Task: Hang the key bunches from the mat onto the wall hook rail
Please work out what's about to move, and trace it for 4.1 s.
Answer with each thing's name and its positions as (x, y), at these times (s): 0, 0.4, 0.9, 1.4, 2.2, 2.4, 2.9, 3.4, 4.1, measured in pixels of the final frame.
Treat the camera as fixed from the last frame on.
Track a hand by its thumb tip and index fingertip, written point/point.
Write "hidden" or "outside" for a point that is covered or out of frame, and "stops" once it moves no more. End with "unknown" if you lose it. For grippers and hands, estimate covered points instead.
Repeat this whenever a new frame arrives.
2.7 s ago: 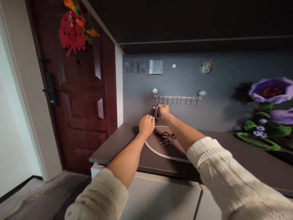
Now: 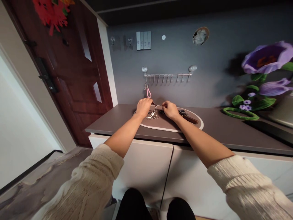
key bunch with brown strap: (155, 108) (155, 104) (155, 103) (159, 102) (159, 105) (159, 106) (157, 106) (157, 104) (154, 91)
left hand: (149, 103)/(152, 103) (149, 100)/(151, 99) (150, 98)/(152, 97) (149, 99)/(152, 98) (157, 101)/(158, 102) (158, 101)/(158, 101) (155, 100)/(156, 101) (154, 98)/(155, 98) (142, 97)/(142, 100)
right hand: (165, 107)/(162, 105) (160, 104)/(159, 103) (156, 103)/(157, 104) (162, 98)/(161, 100) (162, 96)/(161, 98) (160, 97)/(159, 99) (159, 100)/(158, 100) (159, 98)/(159, 100) (155, 80)/(156, 84)

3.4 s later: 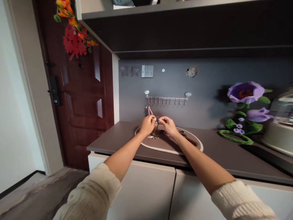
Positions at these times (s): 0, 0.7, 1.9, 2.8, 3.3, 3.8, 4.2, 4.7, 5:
key bunch with brown strap: (157, 124) (154, 111) hidden (147, 112) stops
black-headed key bunch: (148, 131) (148, 131) (148, 131) (148, 131) (147, 130) (150, 129) (150, 125) stops
left hand: (155, 118)/(156, 119) (143, 117)/(143, 119) (143, 118)/(144, 120) (147, 128)/(149, 128) (147, 127)/(148, 129) (149, 124)/(150, 126) (149, 121)/(150, 122) stops
right hand: (159, 119)/(159, 121) (155, 102)/(156, 105) unknown

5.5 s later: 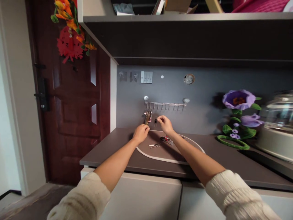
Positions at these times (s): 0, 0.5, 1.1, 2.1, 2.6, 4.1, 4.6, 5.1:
black-headed key bunch: (156, 120) (155, 112) stops
silver key bunch: (153, 146) (153, 146) (153, 146) (153, 146) (153, 146) (155, 142) (158, 139) (160, 139)
left hand: (148, 128)/(149, 130) (149, 129)/(149, 131) (148, 129)/(150, 131) (148, 130)/(150, 131) (155, 137)/(156, 138) (156, 135)/(155, 137) (157, 133)/(155, 134) (157, 133)/(156, 133)
right hand: (158, 119)/(158, 120) (157, 110)/(156, 109) (155, 110)/(154, 110) (158, 114)/(157, 114) (162, 131)/(162, 132) (161, 137)/(159, 137) (159, 135)/(159, 135) (160, 135)/(161, 136)

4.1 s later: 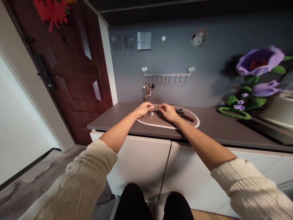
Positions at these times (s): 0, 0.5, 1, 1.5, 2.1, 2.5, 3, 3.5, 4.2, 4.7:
silver key bunch: (152, 112) (155, 109) (157, 109) (158, 99) (158, 85) (158, 85) (157, 88) stops
left hand: (154, 107)/(154, 108) (155, 104)/(154, 106) (156, 104)/(154, 105) (152, 105)/(153, 107) (153, 106)/(155, 109) (153, 107)/(155, 109) (154, 107)/(155, 109) (153, 107)/(155, 110) (153, 109)/(154, 110) (159, 110)/(161, 110)
right hand: (160, 109)/(158, 109) (157, 106)/(157, 106) (158, 106)/(159, 107) (159, 95)/(161, 97) (161, 80)/(160, 82) (161, 80)/(159, 82) (160, 83)/(159, 85) (160, 86)/(160, 86) (168, 89)/(168, 88) (170, 104)/(169, 103)

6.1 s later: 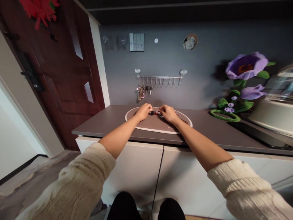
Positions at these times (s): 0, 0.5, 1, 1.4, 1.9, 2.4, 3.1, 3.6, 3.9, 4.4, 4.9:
small dark-headed key bunch: (152, 112) (154, 111) (154, 110) (155, 111) (158, 98) (157, 86) (156, 89) stops
left hand: (150, 109)/(152, 111) (152, 107)/(152, 108) (154, 106)/(153, 107) (156, 106)/(154, 108) (154, 108)/(152, 111) (153, 109)/(152, 112) (153, 109)/(152, 112) (153, 110)/(153, 113) (155, 110)/(153, 113) (156, 112)/(155, 114) (158, 114)/(161, 114)
right hand: (162, 111)/(159, 110) (158, 109)/(156, 109) (156, 108)/(157, 108) (157, 108)/(159, 109) (160, 95)/(161, 97) (159, 84)/(160, 84) (159, 86)/(158, 86) (159, 88)/(159, 88) (162, 89)/(162, 90) (165, 101)/(164, 101) (166, 112)/(163, 112)

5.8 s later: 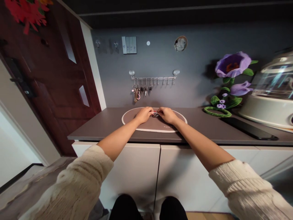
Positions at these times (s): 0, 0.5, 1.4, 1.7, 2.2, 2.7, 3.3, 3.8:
small silver keys on ring: (155, 114) (154, 112) (155, 111) (157, 108) (156, 93) (155, 87) (155, 89) (155, 90)
right hand: (159, 113)/(157, 113) (156, 112)/(156, 112) (156, 109)/(157, 111) (158, 105)/(158, 107) (158, 90)/(158, 91) (158, 84)/(156, 85) (156, 86)/(156, 86) (157, 89)/(155, 89)

